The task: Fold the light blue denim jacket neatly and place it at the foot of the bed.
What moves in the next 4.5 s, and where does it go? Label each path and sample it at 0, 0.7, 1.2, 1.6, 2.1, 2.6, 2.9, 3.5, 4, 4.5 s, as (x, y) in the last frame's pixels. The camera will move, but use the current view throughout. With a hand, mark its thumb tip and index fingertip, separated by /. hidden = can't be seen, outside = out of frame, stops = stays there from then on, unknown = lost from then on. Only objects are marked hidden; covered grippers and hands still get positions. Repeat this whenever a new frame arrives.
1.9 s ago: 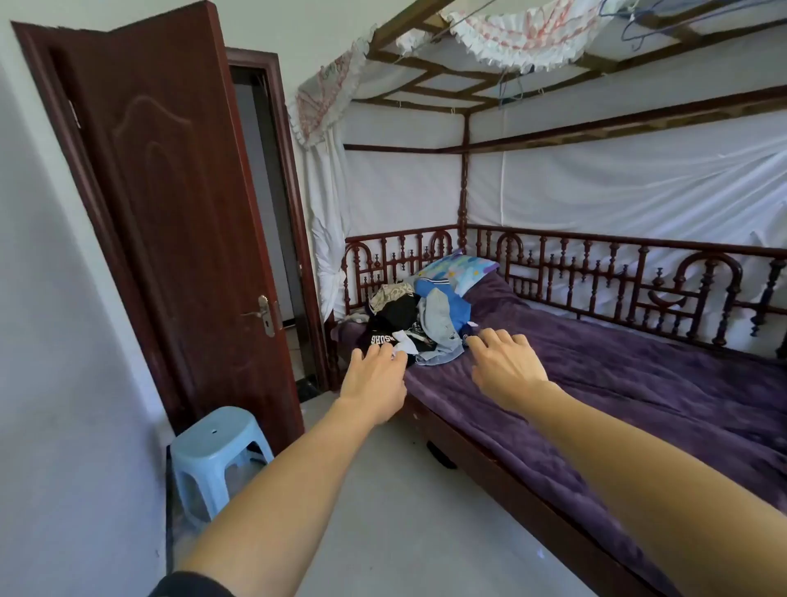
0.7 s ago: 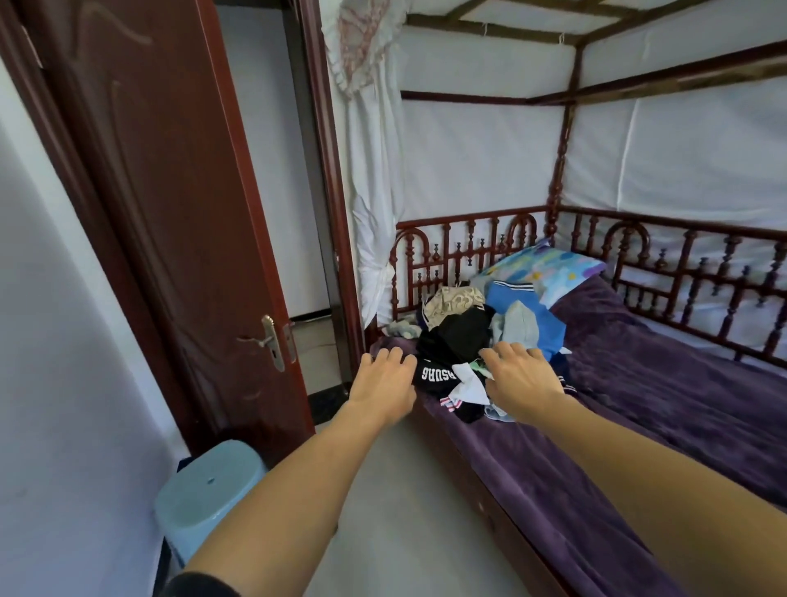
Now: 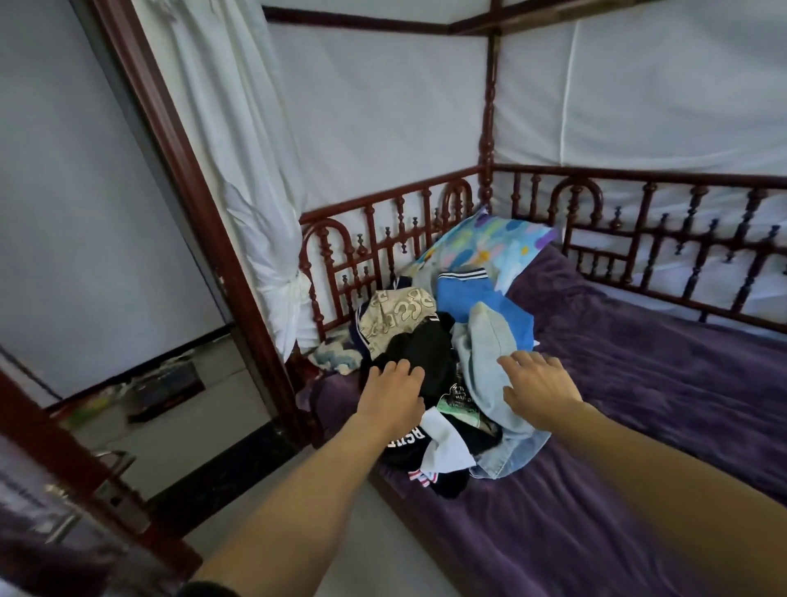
light blue sleeveless denim jacket: (492, 369) (492, 369) (492, 372) (492, 350) (447, 327) (442, 353) (438, 372) (434, 364) (439, 368) (465, 377)
left hand: (420, 394)/(415, 376) (461, 369)/(462, 363) (500, 368)/(524, 359) (492, 334)/(491, 336) (396, 284)/(399, 279) (429, 332)/(435, 327) (450, 363)/(461, 349) (410, 400)/(414, 409) (489, 400)/(519, 413) (542, 388)/(538, 375)
right hand: (506, 382)/(501, 358) (529, 394)/(529, 385) (515, 423)/(522, 429) (548, 378)/(550, 370) (451, 324)/(458, 314) (497, 390)/(514, 387) (481, 396)/(482, 397) (475, 412)/(480, 421) (479, 444)/(473, 444) (570, 461)/(580, 436)

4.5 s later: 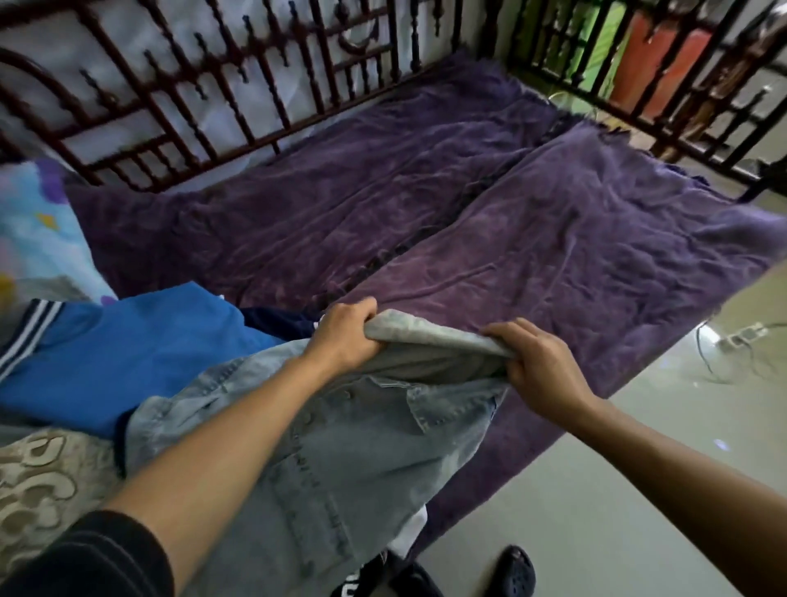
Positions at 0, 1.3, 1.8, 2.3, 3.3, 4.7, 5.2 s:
light blue sleeveless denim jacket: (332, 449) (583, 189) (621, 233) (567, 263) (533, 270) (557, 247) (543, 261)
left hand: (385, 336)/(369, 332) outside (633, 128)/(614, 128) (532, 250)/(516, 250) (396, 259)/(402, 267) (506, 280)/(491, 273) (546, 352)/(534, 354)
right hand: (510, 359)/(483, 331) outside (688, 167)/(699, 177) (632, 208)/(623, 202) (502, 209)/(509, 213) (617, 206)/(616, 205) (619, 318)/(637, 319)

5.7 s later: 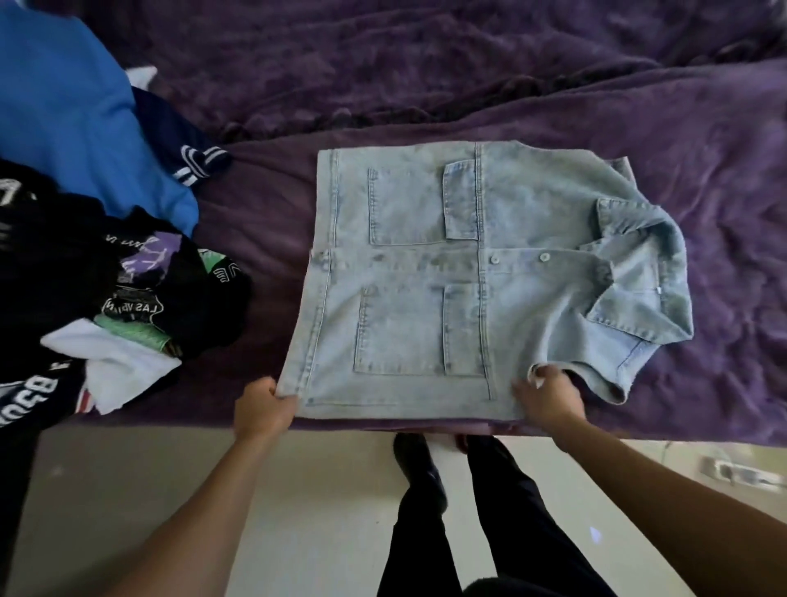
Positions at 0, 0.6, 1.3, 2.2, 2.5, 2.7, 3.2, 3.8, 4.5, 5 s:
light blue sleeveless denim jacket: (486, 277) (481, 293) (495, 239) (495, 224) (497, 224) (489, 200) (427, 219) (414, 203) (359, 214) (358, 207)
left hand: (289, 402)/(280, 408) (370, 421)/(393, 373) (332, 262)/(329, 272) (429, 235)/(418, 204) (455, 271)/(452, 247) (433, 271)/(431, 258) (453, 245)/(454, 223) (413, 234)/(428, 233) (333, 259)/(333, 234) (331, 274)/(346, 230)
right hand: (514, 381)/(526, 382) (579, 409)/(575, 355) (675, 231)/(671, 224) (619, 186)/(647, 168) (638, 214)/(647, 224) (596, 169)/(594, 165) (505, 209)/(512, 185) (458, 166)/(465, 150) (366, 202)/(372, 177) (394, 295)/(382, 237)

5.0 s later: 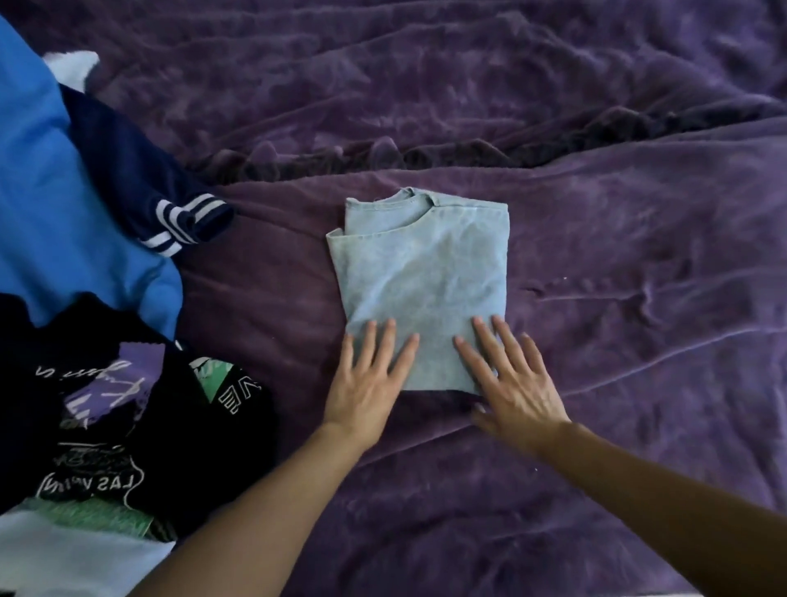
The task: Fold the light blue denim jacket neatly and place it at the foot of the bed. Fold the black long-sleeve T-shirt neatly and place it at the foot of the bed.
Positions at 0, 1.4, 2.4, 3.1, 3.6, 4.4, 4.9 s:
light blue sleeveless denim jacket: (424, 293) outside outside hidden hidden hidden hidden
black long-sleeve printed T-shirt: (117, 418) (117, 418) (117, 418) (117, 418) (117, 418) (4, 431) (134, 425)
left hand: (387, 385)/(411, 328) outside outside outside outside outside outside
right hand: (479, 419)/(461, 338) outside outside outside outside/(59, 595) outside outside

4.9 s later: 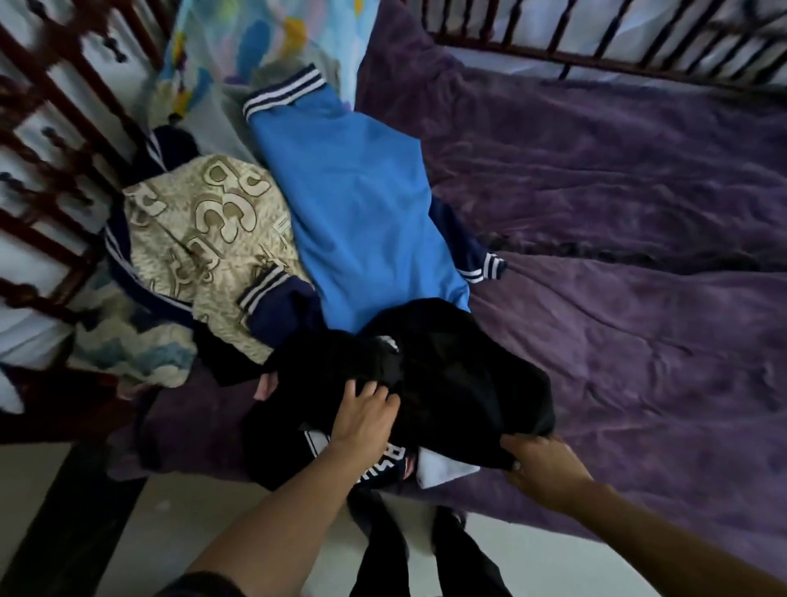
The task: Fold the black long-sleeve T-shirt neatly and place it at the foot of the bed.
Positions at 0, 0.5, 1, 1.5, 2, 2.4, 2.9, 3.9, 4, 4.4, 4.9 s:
black long-sleeve printed T-shirt: (430, 375) (414, 382) (369, 314) (346, 313) (327, 282) (359, 283) (431, 246) (549, 237) (528, 246) (583, 154) (604, 253)
left hand: (379, 426)/(388, 397) (331, 399)/(321, 361) (214, 219)/(196, 239) (216, 241)/(210, 238) (99, 160)/(94, 144) (318, 250)/(303, 229) (361, 100)/(283, 16) outside outside outside outside
right hand: (507, 465)/(505, 450) (406, 451)/(389, 404) (423, 201)/(431, 228) (422, 251)/(417, 234) (305, 298)/(308, 302) (325, 151)/(338, 162) (629, 173)/(599, 176) outside outside outside outside

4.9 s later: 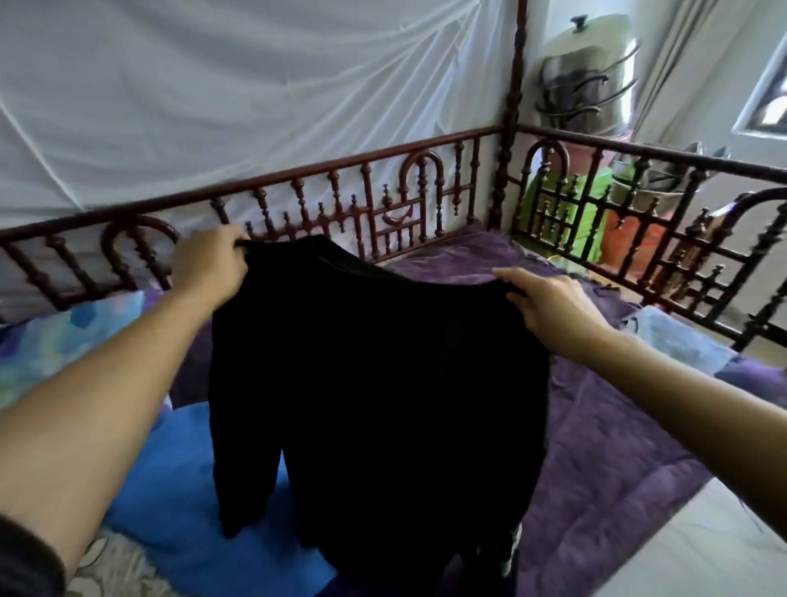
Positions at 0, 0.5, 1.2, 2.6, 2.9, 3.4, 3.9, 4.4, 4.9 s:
black long-sleeve printed T-shirt: (381, 412) (522, 431) (565, 435) (548, 421) (548, 421) (552, 424) (555, 426) (548, 407) (536, 404)
left hand: (237, 247)/(246, 243) (479, 299)/(484, 295) (529, 348)/(526, 344) (428, 383)/(417, 381) (489, 476)/(463, 476) (503, 540)/(497, 530) (576, 579)/(572, 567) (502, 487)/(487, 481) (524, 523)/(513, 494)
right hand: (510, 298)/(493, 271) (654, 389)/(633, 367) (659, 390)/(650, 381) (523, 369)/(509, 350) (565, 397)/(551, 380) (655, 475)/(626, 453) (705, 469)/(706, 473) (637, 391)/(638, 386) (635, 440)/(617, 425)

